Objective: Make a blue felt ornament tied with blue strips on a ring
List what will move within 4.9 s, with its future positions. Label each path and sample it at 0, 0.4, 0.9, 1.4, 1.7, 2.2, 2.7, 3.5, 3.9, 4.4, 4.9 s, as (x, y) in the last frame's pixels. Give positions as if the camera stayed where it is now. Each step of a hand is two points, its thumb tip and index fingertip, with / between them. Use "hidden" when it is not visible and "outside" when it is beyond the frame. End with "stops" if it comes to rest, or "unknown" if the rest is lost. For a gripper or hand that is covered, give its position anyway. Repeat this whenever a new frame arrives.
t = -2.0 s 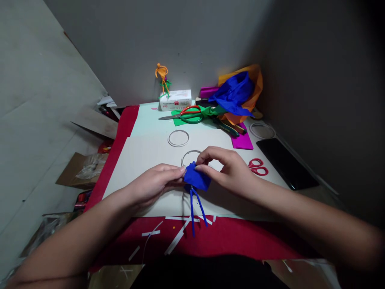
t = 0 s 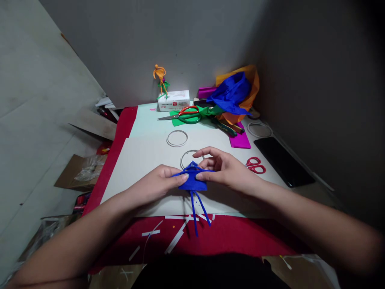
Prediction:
left hand: (191, 177)/(197, 185) (192, 177)/(193, 193) (193, 178)/(190, 195) (189, 176)/(191, 190) (189, 175)/(192, 187) (189, 173)/(191, 186) (191, 174)/(192, 188) (192, 174)/(195, 187) (192, 174)/(195, 188) (193, 176)/(193, 191) (192, 179)/(193, 191)
right hand: (198, 178)/(196, 158) (197, 181)/(195, 161) (196, 183)/(195, 162) (199, 179)/(195, 161) (199, 174)/(196, 160) (199, 168)/(199, 157) (200, 169)/(199, 158) stops

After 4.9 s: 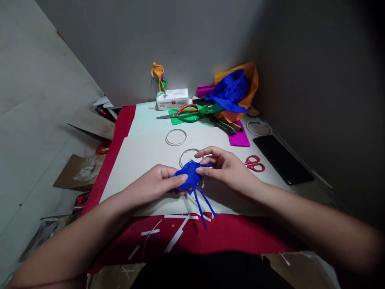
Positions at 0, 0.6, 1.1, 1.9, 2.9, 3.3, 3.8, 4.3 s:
left hand: (190, 178)/(191, 190) (190, 177)/(185, 194) (191, 180)/(189, 193) (189, 179)/(186, 194) (189, 181)/(186, 194) stops
right hand: (197, 171)/(197, 158) (198, 175)/(195, 163) (201, 178)/(194, 164) (201, 177)/(194, 165) (199, 175)/(197, 166) (202, 176)/(197, 167) (199, 173)/(196, 165) (203, 173)/(196, 165)

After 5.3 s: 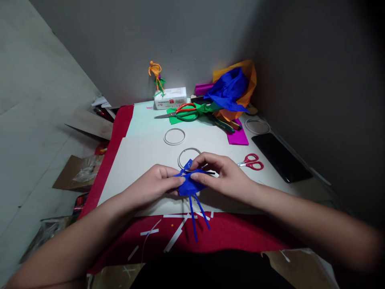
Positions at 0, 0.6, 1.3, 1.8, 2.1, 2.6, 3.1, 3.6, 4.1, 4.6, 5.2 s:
left hand: (189, 180)/(189, 189) (191, 183)/(190, 193) (192, 183)/(192, 191) (190, 182)/(194, 184) (189, 182)/(190, 191) (189, 183)/(188, 191) (188, 183)/(187, 191) (188, 183)/(186, 191) (186, 180)/(188, 187) (186, 181)/(192, 180) (187, 185)/(190, 193)
right hand: (194, 176)/(191, 170) (191, 177)/(192, 177) (192, 178)/(191, 173) (196, 184)/(192, 170) (194, 183)/(192, 172) (193, 183)/(192, 172) (195, 185)/(192, 174) (195, 182)/(191, 173) stops

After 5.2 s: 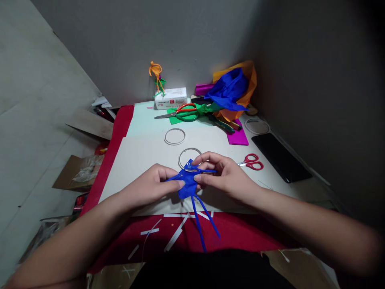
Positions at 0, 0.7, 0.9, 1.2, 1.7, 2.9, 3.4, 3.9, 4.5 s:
left hand: (188, 185)/(190, 193) (182, 178)/(190, 176) (183, 177)/(188, 176) (184, 178)/(187, 177) (185, 173)/(178, 175) (189, 183)/(195, 182) (189, 187)/(193, 189) (181, 183)/(188, 184) (179, 181)/(188, 177)
right hand: (196, 179)/(195, 165) (197, 177)/(196, 165) (197, 178)/(197, 165) (196, 179)/(197, 167) (198, 175)/(198, 162) (196, 180)/(195, 167) (199, 181)/(196, 170) (206, 186)/(197, 180) (205, 186)/(194, 181)

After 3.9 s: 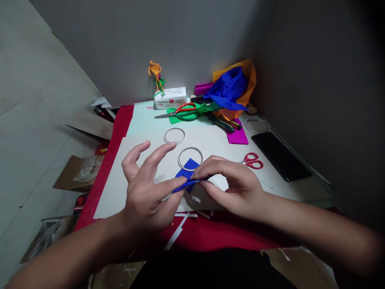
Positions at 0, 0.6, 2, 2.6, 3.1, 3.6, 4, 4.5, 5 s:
blue wire figure with blue felt wrap: (189, 184) (189, 181) (200, 190) (190, 204) (184, 207) (185, 201) (186, 179) (187, 175) (189, 171)
left hand: (180, 182)/(188, 183) (178, 180)/(188, 176) (176, 198)/(201, 178) (185, 197)/(189, 202) (177, 203)/(163, 208) (182, 199)/(178, 216) (185, 181)/(185, 196) (186, 176)/(188, 187) (188, 176)/(192, 173)
right hand: (206, 185)/(197, 179) (204, 184)/(194, 180) (205, 186)/(213, 174) (196, 197)/(200, 204) (182, 191)/(186, 201) (186, 184)/(183, 187) (200, 181)/(197, 171) (194, 193)/(188, 172) (191, 181)/(193, 171)

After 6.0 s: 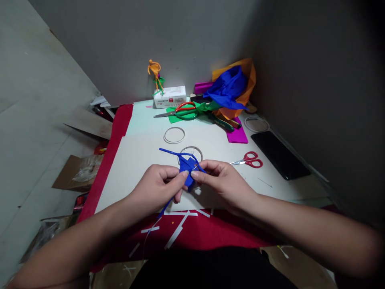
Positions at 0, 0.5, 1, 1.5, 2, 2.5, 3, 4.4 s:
blue wire figure with blue felt wrap: (188, 170) (191, 170) (191, 170) (191, 171) (192, 172) (192, 174) (192, 173) (172, 152)
left hand: (190, 174)/(182, 195) (189, 175)/(186, 193) (189, 174)/(194, 183) (188, 175)/(188, 191) (191, 178)/(187, 201) (192, 179)/(187, 202) (192, 176)/(182, 203) (173, 157)/(179, 159)
right hand: (192, 173)/(193, 175) (196, 169)/(198, 173) (197, 170)/(200, 174) (195, 172)/(199, 174) (195, 174)/(196, 177) (193, 175)/(195, 178) (194, 174)/(195, 174) (195, 145)/(196, 145)

